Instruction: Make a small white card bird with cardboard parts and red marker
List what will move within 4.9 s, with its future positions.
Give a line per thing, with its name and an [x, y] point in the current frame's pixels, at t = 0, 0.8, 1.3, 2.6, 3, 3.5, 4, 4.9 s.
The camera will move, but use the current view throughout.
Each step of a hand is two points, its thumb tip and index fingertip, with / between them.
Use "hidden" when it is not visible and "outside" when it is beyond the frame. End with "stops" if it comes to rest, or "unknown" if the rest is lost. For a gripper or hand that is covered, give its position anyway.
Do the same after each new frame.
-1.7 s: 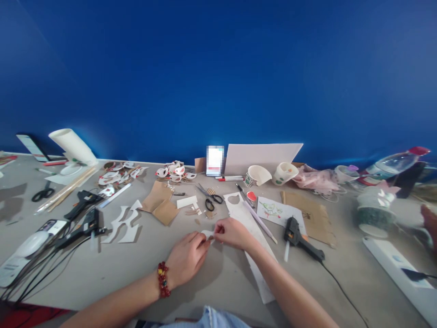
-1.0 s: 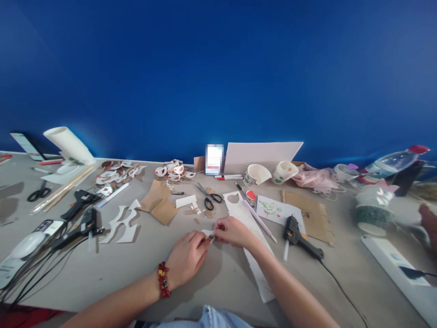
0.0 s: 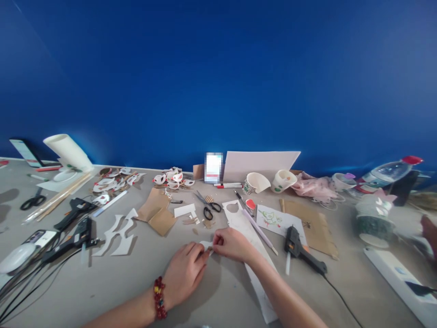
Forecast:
black hot glue gun: [298, 248] [298, 248] [298, 248] [298, 248] [298, 248] [297, 248] [322, 233] [226, 238]
small brown cardboard piece: [210, 249] [207, 243] [212, 239] [210, 240] [208, 239] [209, 238] [209, 236] [203, 225]
left hand: [204, 264]/[211, 257] [206, 246]/[202, 248] [209, 236]/[206, 245] [209, 238]/[204, 243] [207, 237]/[202, 241] [206, 236]/[204, 241] [206, 235]/[204, 239] [201, 226]/[202, 230]
right hand: [217, 248]/[216, 248] [214, 245]/[216, 247] [219, 239]/[216, 243] [220, 242]/[215, 242] [238, 226]/[232, 223] [306, 258]/[299, 242] [327, 240]/[320, 231] [218, 245]/[221, 256]

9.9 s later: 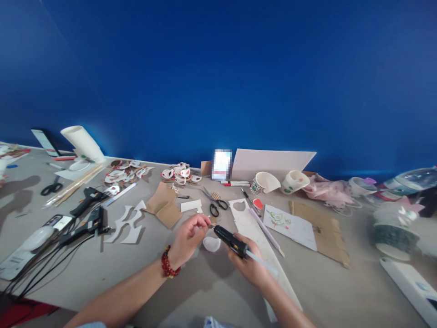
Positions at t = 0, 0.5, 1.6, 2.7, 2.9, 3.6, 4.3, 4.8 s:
black hot glue gun: [231, 242] [233, 241] [293, 243] [307, 256] stops
small brown cardboard piece: [210, 227] [210, 226] [213, 228] [217, 238] [218, 239] [219, 242] stops
left hand: [208, 226]/[206, 231] [207, 226]/[206, 232] [209, 227]/[205, 234] [214, 240]/[210, 242] [215, 240]/[210, 243] [205, 248]/[212, 251] [208, 259]/[215, 253] [208, 259]/[217, 249]
right hand: [230, 248]/[234, 252] [231, 247]/[234, 250] [297, 254]/[297, 245] [229, 240]/[224, 244] [228, 241]/[223, 245] [225, 244]/[226, 243] stops

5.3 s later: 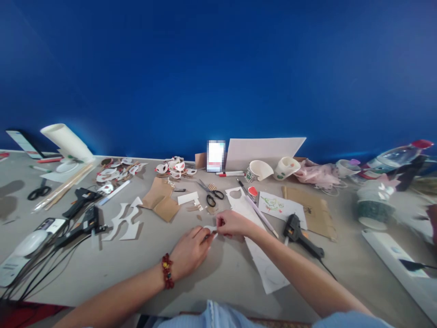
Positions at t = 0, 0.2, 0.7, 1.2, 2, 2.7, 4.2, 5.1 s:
white card bird body: [211, 230] [212, 229] [211, 229] [211, 229] [211, 229] [210, 232] [208, 240] [208, 239]
left hand: [208, 246]/[216, 236] [207, 246]/[216, 236] [208, 246]/[215, 238] [210, 246]/[217, 234] [210, 246]/[215, 238] [204, 237]/[208, 230] [205, 245]/[205, 237] [199, 217]/[197, 222]
right hand: [222, 232]/[222, 233] [225, 231]/[222, 229] [223, 231]/[221, 228] [222, 229]/[221, 229] [220, 230]/[221, 229] [226, 225]/[225, 226] [218, 240]/[216, 237] [221, 233]/[220, 233]

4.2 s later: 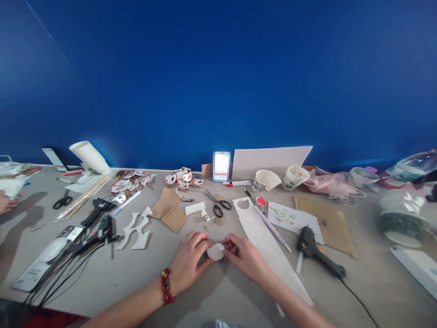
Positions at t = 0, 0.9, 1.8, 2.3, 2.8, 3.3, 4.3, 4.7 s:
small brown cardboard piece: [206, 228] hidden [225, 219] [224, 219] [225, 220] [222, 218] [227, 222] [224, 224]
left hand: [213, 257]/[213, 249] [207, 228]/[205, 233] [224, 220]/[223, 224] [222, 222]/[222, 225] [222, 222]/[222, 225] [218, 220]/[221, 223] [224, 223]/[225, 229] [224, 218]/[223, 223]
right hand: [226, 252]/[224, 249] [229, 245]/[228, 245] [229, 218]/[230, 221] [230, 218]/[229, 221] [232, 221]/[229, 223] [233, 220]/[232, 221] [232, 225]/[231, 229] [241, 212]/[239, 213]

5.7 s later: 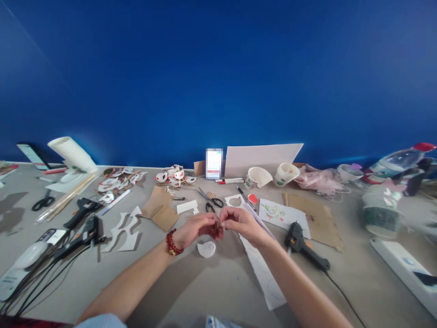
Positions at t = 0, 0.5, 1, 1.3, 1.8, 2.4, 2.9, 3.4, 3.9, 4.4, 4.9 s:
white card bird body: [206, 249] [206, 249] [206, 249] [206, 249] [206, 249] [206, 249] [206, 249] [206, 249] [203, 234] stops
small brown cardboard piece: [218, 222] [216, 223] [216, 222] [214, 224] [208, 237] [207, 242] [208, 242] [211, 236] [213, 234] [212, 238] [213, 238]
left hand: [217, 222]/[219, 229] [217, 219]/[214, 224] [212, 219]/[212, 223] [210, 220]/[209, 225] [205, 235]/[204, 237] [206, 243]/[204, 246] [208, 240]/[205, 244] [210, 252]/[208, 242] [202, 240]/[205, 231] [197, 242]/[203, 229] [197, 244]/[203, 230]
right hand: [223, 224]/[223, 225] [223, 223]/[221, 226] [223, 225]/[222, 227] [222, 228]/[221, 230] [214, 239]/[214, 242] [213, 247]/[212, 248] [211, 243]/[212, 246] [214, 236]/[217, 239] [218, 234]/[221, 238] stops

